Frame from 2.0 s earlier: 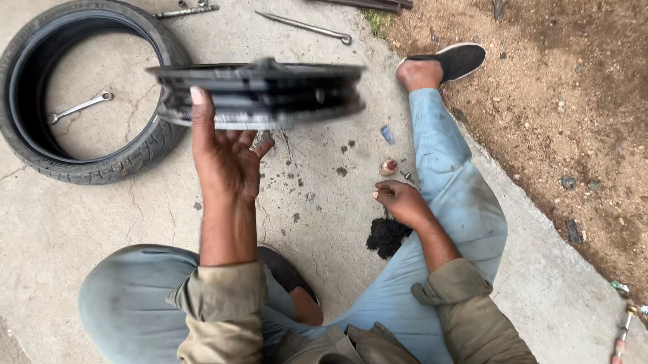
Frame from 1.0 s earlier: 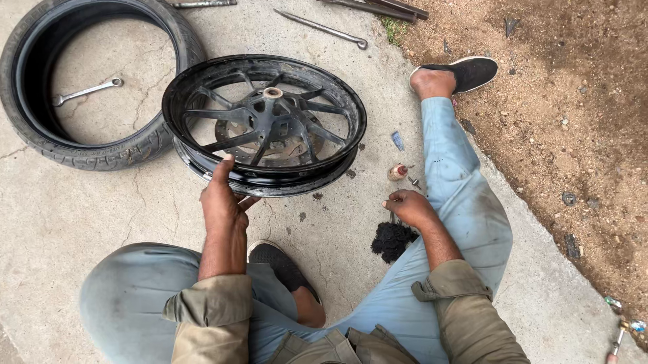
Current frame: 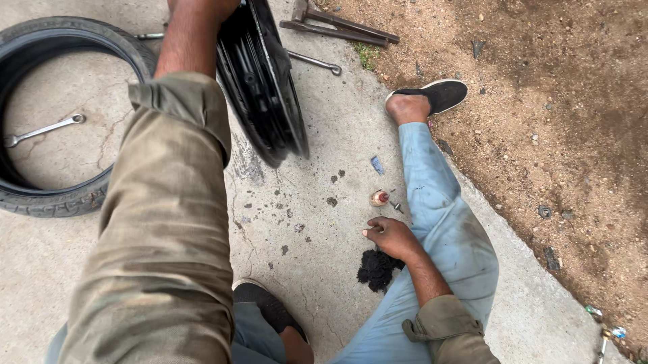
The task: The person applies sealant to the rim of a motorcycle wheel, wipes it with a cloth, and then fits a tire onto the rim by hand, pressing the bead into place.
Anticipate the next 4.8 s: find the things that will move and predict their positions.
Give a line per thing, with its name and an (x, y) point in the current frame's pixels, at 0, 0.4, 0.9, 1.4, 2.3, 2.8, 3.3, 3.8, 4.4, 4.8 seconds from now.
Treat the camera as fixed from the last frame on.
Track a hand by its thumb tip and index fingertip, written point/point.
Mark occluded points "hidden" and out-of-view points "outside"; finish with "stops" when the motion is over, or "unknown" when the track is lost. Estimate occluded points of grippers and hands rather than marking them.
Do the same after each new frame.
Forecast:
black motorcycle wheel rim with brake disc: (258, 71) (282, 59) (262, 76) (234, 179) (268, 177) (270, 174) (268, 167) stops
black motorcycle tire: (69, 116) (69, 116) (69, 116) (69, 116) (69, 116) (69, 116) (69, 116) (15, 124) outside outside
small squeeze bottle with red cap: (379, 198) (379, 198) (379, 198) (379, 198) (375, 204) (378, 205) (368, 208) stops
left hand: (254, 7)/outside (265, 51)/outside (198, 94)/outside (189, 228)/(207, 235) (256, 237)/(264, 245) (269, 230)/(232, 260) (81, 167)/(61, 180) (132, 150)/(105, 154) outside outside
right hand: (367, 234)/(372, 225) (365, 233)/(370, 224) (366, 229)/(372, 219) (376, 218)/(391, 205) (366, 204)/(379, 194) (372, 199)/(385, 192) (372, 220)/(379, 214) (344, 262)/(351, 252) (353, 250)/(358, 241) (317, 241)/(318, 225)

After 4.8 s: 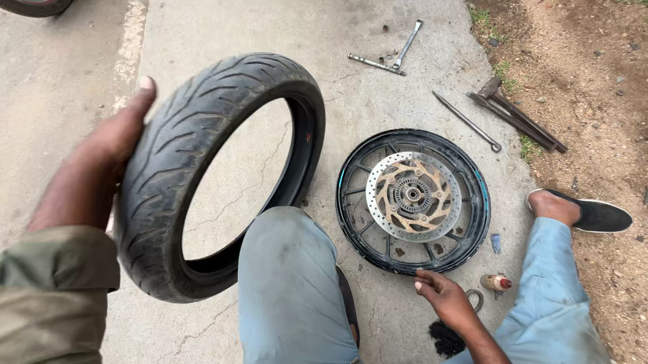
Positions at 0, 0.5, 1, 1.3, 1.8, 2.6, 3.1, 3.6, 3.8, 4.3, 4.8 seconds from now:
black motorcycle tire: (221, 177) (155, 206) (135, 182) (128, 182) (163, 208) (389, 146) (411, 203) (405, 202) stops
small squeeze bottle with red cap: (495, 282) (495, 282) (495, 282) (495, 282) (495, 282) hidden hidden hidden hidden (502, 301) (540, 289)
left hand: (136, 78)/(142, 109) (18, 170)/(32, 199) outside outside/(14, 132) (62, 232)/(85, 239) (265, 81)/(267, 117) (326, 130)/(307, 162) (323, 133)/(301, 161) (323, 122)/(307, 150) (309, 137)/(294, 137) (319, 138)/(298, 147)
right hand: (418, 285)/(419, 273) (372, 242)/(372, 229) (389, 279)/(395, 271) (358, 229)/(359, 221) (324, 166)/(309, 169) (534, 219)/(508, 213) (533, 263)/(517, 265) (523, 261)/(508, 265) (524, 276)/(517, 275) (484, 302)/(494, 300) (523, 287)/(535, 290)

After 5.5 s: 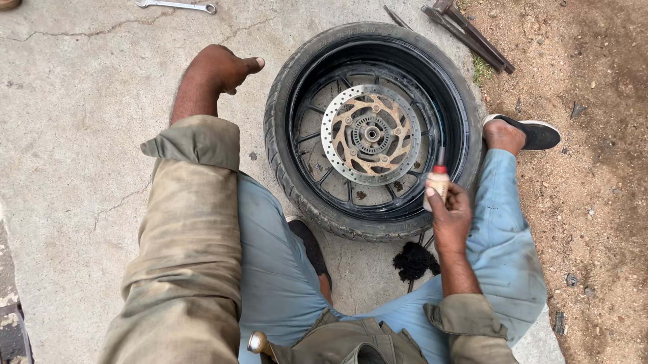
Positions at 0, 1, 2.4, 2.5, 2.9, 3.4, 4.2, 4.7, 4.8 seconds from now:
small squeeze bottle with red cap: (436, 187) (295, 100) hidden hidden (344, 55) (412, 122) (407, 101) stops
left hand: (262, 64)/(236, 82) (262, 82)/(237, 83) (271, 68)/(245, 75) (271, 69)/(245, 74) (265, 72)/(242, 80) (273, 99)/(249, 96) (270, 109)/(257, 113) (267, 123)/(258, 124) (265, 128)/(255, 126)
right hand: (431, 189)/(443, 182) (297, 110)/(317, 106) (459, 70)/(485, 65) (434, 51)/(457, 43) (351, 73)/(363, 61) (409, 140)/(424, 124) (375, 221)/(339, 211) (305, 158)/(284, 131) (300, 136)/(287, 106)

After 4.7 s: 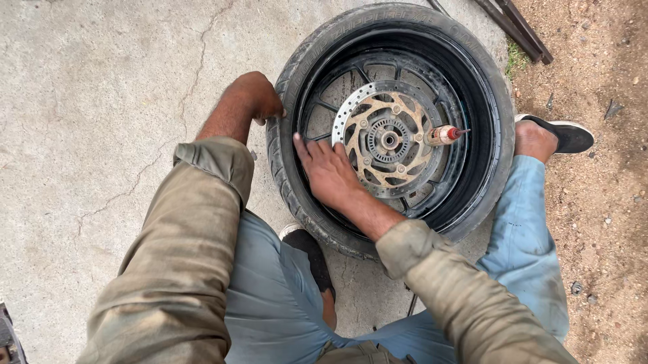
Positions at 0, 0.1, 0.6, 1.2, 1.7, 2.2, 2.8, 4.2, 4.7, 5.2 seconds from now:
black motorcycle tire: (390, 131) (390, 131) (390, 131) (388, 126) (397, 127) (388, 126) (396, 131) (400, 133) stops
left hand: (278, 119)/(267, 117) (276, 125)/(264, 120) (280, 123)/(267, 112) (279, 122)/(274, 118) (289, 173)/(277, 167) (343, 235)/(324, 223) (405, 290)/(377, 269) (285, 115)/(269, 113) (285, 120)/(275, 117) (282, 126)/(272, 124)
right hand: (322, 166)/(300, 133) (317, 139)/(304, 102) (397, 68)/(397, 29) (498, 192)/(496, 164) (468, 232)/(473, 201) (466, 233)/(469, 202) (455, 231)/(469, 205) (406, 256)/(388, 232) (392, 233)/(348, 228) (330, 139)/(312, 89)

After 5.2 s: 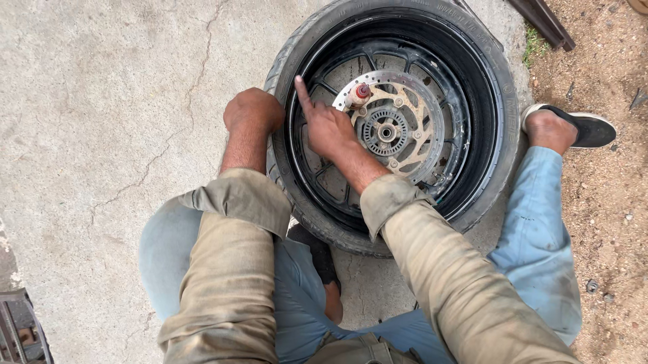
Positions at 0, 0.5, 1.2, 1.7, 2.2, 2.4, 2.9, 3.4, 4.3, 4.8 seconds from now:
black motorcycle tire: (393, 123) (390, 126) (388, 123) (385, 127) (383, 124) (387, 126) (388, 132) (391, 134) (388, 136) (386, 136)
left hand: (271, 113)/(262, 111) (271, 109)/(264, 105) (284, 100)/(274, 96) (277, 102)/(264, 102) (280, 103)/(263, 107) (282, 106)/(266, 106) (281, 102)/(260, 111) (281, 98)/(261, 107) (281, 99)/(262, 102) (275, 98)/(259, 102)
right hand: (320, 127)/(301, 76) (329, 189)/(308, 158) (477, 247)/(454, 207) (475, 253)/(459, 212) (461, 192)/(495, 176) (480, 142)/(510, 119) (431, 66)/(425, 18) (421, 39)/(414, 22) (385, 61)/(368, 29) (345, 66)/(344, 33)

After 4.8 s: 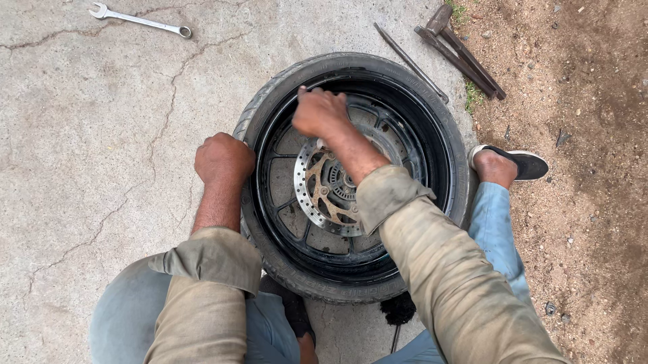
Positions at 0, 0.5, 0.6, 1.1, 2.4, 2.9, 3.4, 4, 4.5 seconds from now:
black motorcycle tire: (351, 178) (349, 173) (349, 175) (356, 172) (348, 165) (352, 162) (359, 170) (365, 196) (365, 196)
left hand: (241, 147)/(225, 151) (237, 141)/(230, 140) (237, 143)/(229, 141) (248, 139)/(236, 137) (237, 144)/(226, 146) (240, 145)/(230, 145) (244, 139)/(234, 135) (158, 165)/(141, 157) (200, 337)/(256, 299)
right hand: (309, 116)/(306, 86) (290, 221)/(276, 192) (282, 180)/(281, 153) (382, 298)/(361, 258) (429, 63)/(425, 75) (271, 133)/(269, 136) (471, 247)/(444, 219) (419, 287)/(425, 274) (395, 274)/(397, 265)

